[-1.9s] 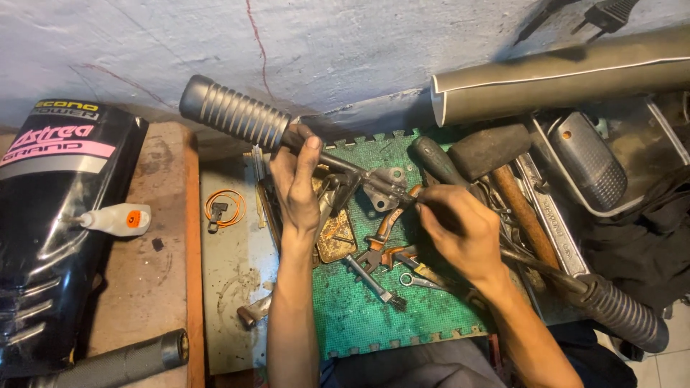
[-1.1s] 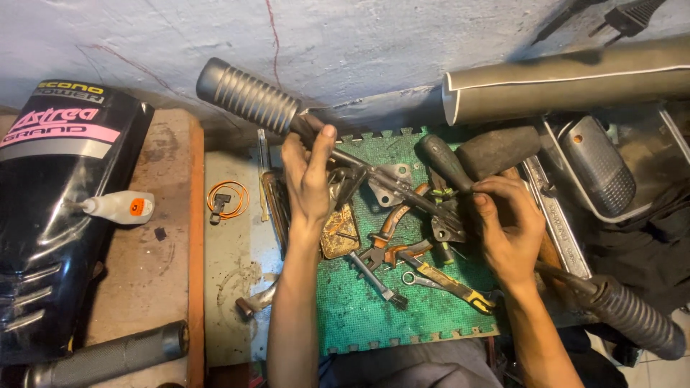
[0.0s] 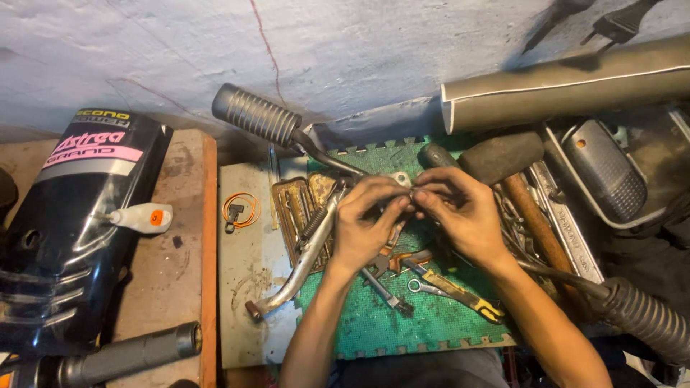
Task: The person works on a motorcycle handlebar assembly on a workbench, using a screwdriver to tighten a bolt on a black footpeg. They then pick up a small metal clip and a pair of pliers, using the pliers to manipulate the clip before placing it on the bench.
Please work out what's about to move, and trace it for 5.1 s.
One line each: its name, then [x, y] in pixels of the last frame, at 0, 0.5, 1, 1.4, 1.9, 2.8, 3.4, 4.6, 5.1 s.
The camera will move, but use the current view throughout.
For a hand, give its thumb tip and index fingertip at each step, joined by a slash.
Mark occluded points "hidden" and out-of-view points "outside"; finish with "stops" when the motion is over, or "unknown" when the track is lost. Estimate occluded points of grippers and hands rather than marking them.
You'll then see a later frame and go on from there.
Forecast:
left hand: [407, 201]/[405, 190] [400, 195]/[408, 192] [399, 197]/[404, 193] [403, 204]/[407, 194] [411, 206]/[409, 197] [410, 205]/[409, 192] [409, 201]/[406, 191] [417, 213]/[415, 201] [414, 206]/[411, 195]
right hand: [423, 197]/[420, 180] [416, 198]/[415, 183] [413, 207]/[413, 190] [420, 202]/[419, 186] [420, 201]/[419, 190] [422, 204]/[423, 185] [421, 205]/[422, 192] [426, 211]/[422, 203] [424, 201]/[424, 197]

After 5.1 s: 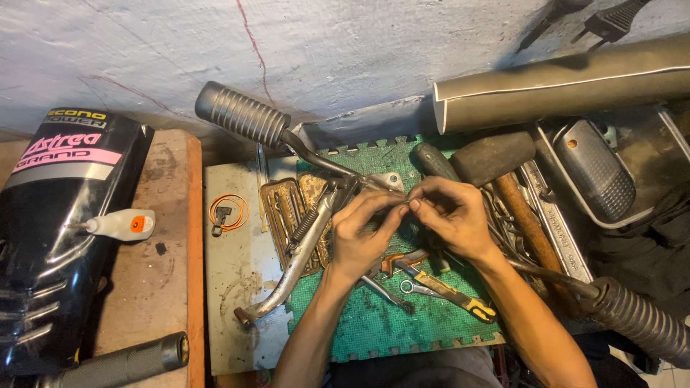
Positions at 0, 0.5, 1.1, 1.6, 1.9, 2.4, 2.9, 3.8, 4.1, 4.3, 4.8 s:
small metal bolt: [409, 203] [410, 207] [409, 205] [410, 210] [408, 211] [410, 209] [431, 201] [406, 270] [395, 275] [396, 271] [439, 246]
small metal nut: hidden hidden hidden hidden hidden [403, 209] [378, 207] hidden hidden hidden hidden
left hand: [404, 209]/[401, 198] [405, 215]/[405, 204] [407, 212]/[403, 201] [407, 217]/[402, 206] [402, 214]/[400, 207] [407, 214]/[407, 203] [377, 215]/[376, 207] [336, 268]/[333, 263] [327, 257]/[323, 250] [323, 262]/[320, 246] [324, 256]/[319, 249]
right hand: [414, 203]/[414, 200] [415, 210]/[412, 205] [412, 209]/[413, 204] [412, 211]/[414, 206] [414, 213]/[415, 209] [425, 209]/[420, 208] [444, 203]/[443, 193] [417, 284]/[416, 271] [403, 287]/[402, 276] [409, 286]/[409, 273] [448, 261]/[450, 251]

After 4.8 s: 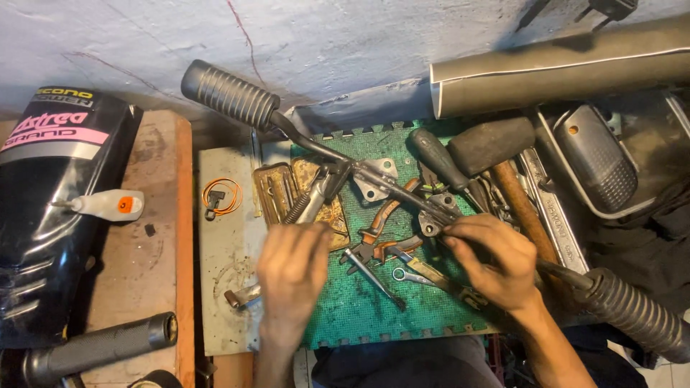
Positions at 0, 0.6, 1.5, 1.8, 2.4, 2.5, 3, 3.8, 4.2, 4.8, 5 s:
small metal bolt: [438, 225] [448, 212] hidden hidden hidden hidden hidden [442, 255] hidden hidden hidden
left hand: [320, 231]/[316, 223] [398, 273]/[394, 260] [373, 282]/[380, 269] [421, 264]/[413, 248] [435, 280]/[425, 263] [433, 277]/[420, 261] [434, 280]/[426, 259] [441, 263]/[440, 252] [415, 259]/[418, 251] [393, 258]/[386, 262] [413, 270]/[410, 269]
right hand: [446, 241]/[449, 231] [457, 217]/[462, 204] [473, 269]/[481, 243] [467, 265]/[474, 250] [467, 271]/[469, 256] [467, 272]/[467, 256] [454, 271]/[455, 253] [448, 263]/[447, 250] [497, 265]/[500, 259] [461, 280]/[455, 254] [451, 277]/[455, 265]

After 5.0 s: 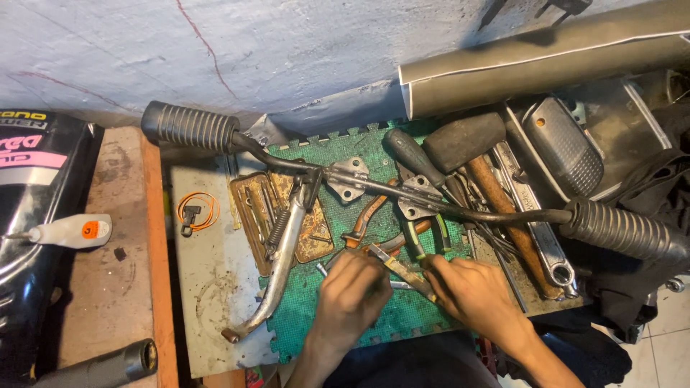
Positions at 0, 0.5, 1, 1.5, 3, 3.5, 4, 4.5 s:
small metal bolt: hidden [411, 269] [400, 252] [392, 243] [433, 222] [451, 219] [455, 223] [421, 242]
left hand: [388, 276]/[384, 276] [404, 275]/[396, 257] [398, 276]/[403, 261] [374, 245]/[374, 231] [369, 235]/[370, 226] [359, 213]/[338, 179] [394, 225]/[362, 179] [417, 238]/[416, 221]
right hand: [427, 278]/[430, 265] [425, 275]/[425, 258] [409, 276]/[404, 259] [414, 254]/[406, 235] [443, 227]/[437, 219] [448, 221]/[453, 192] [450, 223]/[454, 195] [442, 241]/[436, 234]

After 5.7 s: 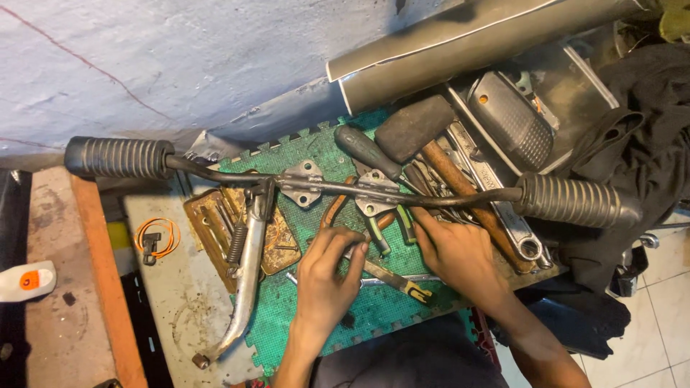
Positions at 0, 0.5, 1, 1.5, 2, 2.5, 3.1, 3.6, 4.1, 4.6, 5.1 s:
small metal bolt: [350, 251] [346, 256] [348, 259] [352, 256] [356, 256] [358, 255] [368, 265] hidden hidden hidden hidden
gray-brown piece of sandpaper: hidden hidden hidden hidden hidden [454, 224] [395, 254] [362, 272] [369, 267] [369, 282] [334, 262]
left hand: [364, 246]/[359, 238] [360, 251]/[357, 244] [362, 254]/[359, 248] [366, 253]/[362, 249] [369, 255]/[367, 251] [370, 255]/[367, 250] [386, 271]/[385, 245] [369, 289]/[365, 266] [368, 281]/[365, 261] [375, 303]/[367, 288] [341, 268]/[330, 254]
right hand: [416, 233]/[413, 206] [438, 223]/[446, 211] [444, 217]/[454, 209] [432, 228]/[434, 218] [434, 216]/[442, 211] [463, 228]/[473, 219] [435, 265]/[438, 261] [387, 266]/[371, 253] [379, 274]/[382, 248] [385, 289]/[373, 252] [346, 281]/[346, 261]

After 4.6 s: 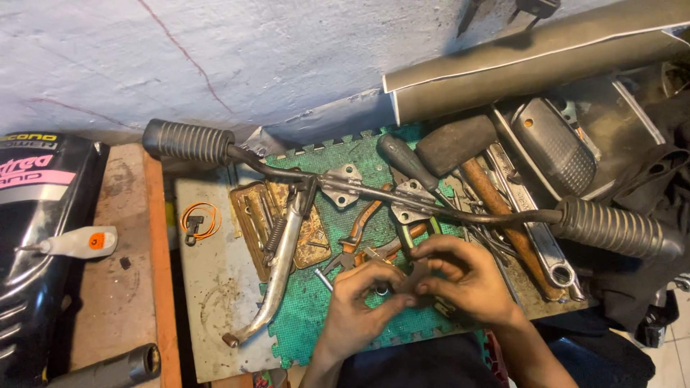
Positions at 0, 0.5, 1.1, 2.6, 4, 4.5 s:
gray-brown piece of sandpaper: [408, 280] [377, 257] [390, 283] [393, 260] [383, 277] [377, 275]
left hand: [412, 301]/[406, 286] [382, 263]/[373, 249] [385, 284]/[380, 274] [379, 254]/[382, 243] [384, 276]/[383, 265] [387, 282]/[387, 269]
right hand: [421, 290]/[414, 252] [388, 275]/[392, 256] [409, 275]/[397, 256] [407, 256]/[399, 240] [406, 279]/[407, 271] [401, 281]/[406, 276]

